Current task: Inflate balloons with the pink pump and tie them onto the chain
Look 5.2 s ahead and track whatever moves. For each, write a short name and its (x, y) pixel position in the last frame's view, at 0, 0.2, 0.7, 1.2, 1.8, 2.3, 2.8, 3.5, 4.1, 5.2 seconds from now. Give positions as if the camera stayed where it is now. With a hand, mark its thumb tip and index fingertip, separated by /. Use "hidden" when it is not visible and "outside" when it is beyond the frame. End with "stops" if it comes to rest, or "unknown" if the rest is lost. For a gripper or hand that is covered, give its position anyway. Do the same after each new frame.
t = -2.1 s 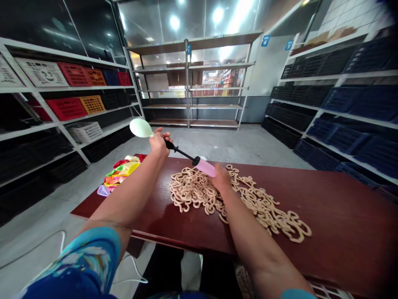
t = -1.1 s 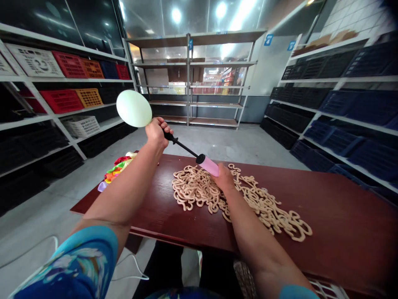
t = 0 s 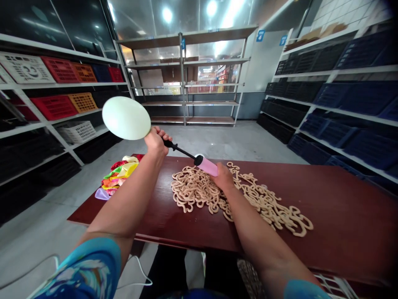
pale greenish-white balloon: (126, 118) (149, 131) (128, 124) (138, 135) (106, 113) (152, 132) (104, 116) (144, 130) (126, 119) (140, 124)
left hand: (160, 127)/(157, 130) (176, 138)/(174, 142) (161, 134)/(158, 137) (170, 143)/(167, 146) (153, 129)/(148, 131) (182, 144)/(179, 147) (150, 133)/(146, 134) (175, 144)/(172, 146) (166, 137)/(163, 140) (175, 142)/(172, 145)

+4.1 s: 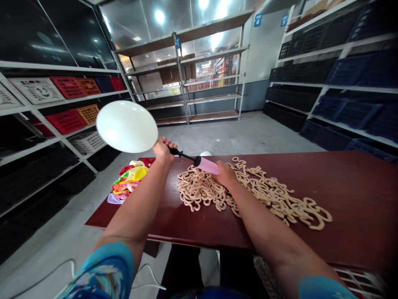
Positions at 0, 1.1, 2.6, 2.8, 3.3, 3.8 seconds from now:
pale greenish-white balloon: (127, 126) (140, 129) (106, 124) (90, 120) (142, 141) (90, 124)
left hand: (167, 139)/(164, 142) (177, 143)/(174, 146) (157, 140)/(153, 142) (148, 136)/(144, 137) (180, 150)/(177, 152) (146, 139)/(142, 141)

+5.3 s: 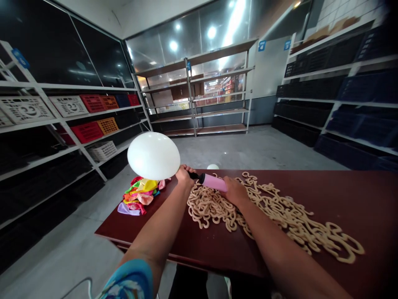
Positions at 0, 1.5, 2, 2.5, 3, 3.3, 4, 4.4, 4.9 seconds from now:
pink hand pump: (210, 181) (237, 192) (259, 199) (252, 199) (245, 199) stops
pale greenish-white balloon: (154, 156) (167, 157) (189, 158) (217, 159) (252, 161) (243, 152) (185, 146) (173, 151) (191, 154)
beige hook-shaped chain link: hidden hidden hidden hidden hidden hidden hidden (200, 185) (205, 175)
left hand: (188, 167)/(185, 168) (195, 172)/(192, 171) unknown
right hand: (220, 190)/(222, 181) (215, 189)/(212, 180) (228, 186)/(229, 179) unknown

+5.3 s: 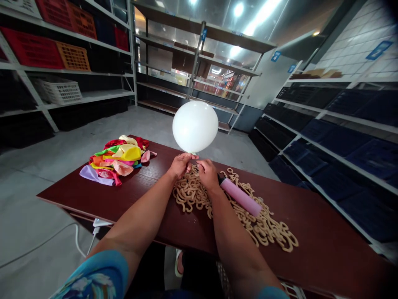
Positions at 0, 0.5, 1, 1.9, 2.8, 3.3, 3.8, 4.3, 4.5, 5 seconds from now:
pale greenish-white balloon: (195, 127) (206, 140) (213, 145) (210, 137) (211, 141) (203, 145) (204, 145) (202, 145) (202, 142) (203, 146)
left hand: (193, 154)/(193, 158) (197, 160)/(197, 167) (195, 161)/(193, 165) (198, 162)/(193, 164) (194, 163)/(193, 167) (193, 162)/(195, 168) (196, 167)/(195, 170) (198, 164)/(197, 171) (198, 164)/(197, 171) (195, 164)/(194, 171)
right hand: (200, 164)/(195, 163) (199, 164)/(199, 165) (205, 148)/(203, 147) unknown

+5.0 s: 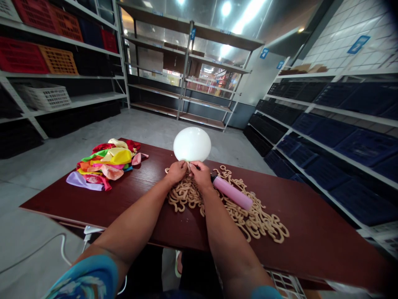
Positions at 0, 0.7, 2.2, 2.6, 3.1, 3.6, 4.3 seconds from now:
light pink balloon: (137, 159) (137, 159) (137, 159) (136, 149) (179, 166) (188, 168) (163, 157)
left hand: (187, 163)/(186, 170) (193, 168)/(192, 175) unknown
right hand: (190, 164)/(189, 164) (199, 162)/(198, 164) (191, 164)/(191, 165) (190, 164)/(190, 165) (185, 166)/(187, 160) (193, 162)/(192, 161) (194, 162)/(192, 160)

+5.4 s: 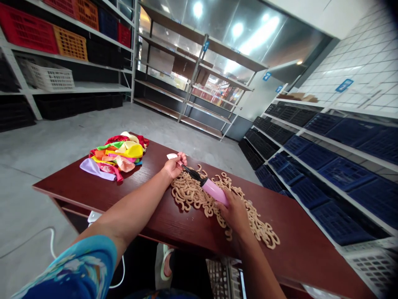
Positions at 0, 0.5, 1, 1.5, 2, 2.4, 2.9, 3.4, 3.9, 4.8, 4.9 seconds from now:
pink hand pump: (212, 189) (202, 177) (192, 171) (197, 169) (203, 167) (203, 167) (206, 167) stops
light pink balloon: (173, 156) (163, 154) (157, 158) (176, 143) (176, 103) (195, 122) (183, 108) (190, 121) (182, 104) (186, 108) (178, 93)
left hand: (182, 157)/(182, 153) (174, 149)/(172, 149) (163, 146)/(168, 151) (179, 130)/(180, 144) (179, 100)/(179, 116) (195, 121)/(193, 135) (188, 107)/(184, 122) (194, 122)/(189, 136) (191, 109)/(185, 122) (194, 117)/(189, 130) (189, 104)/(183, 119)
right hand: (219, 202)/(221, 189) (208, 187)/(210, 174) (197, 181)/(201, 166) (197, 181)/(205, 169) (200, 180)/(204, 172) stops

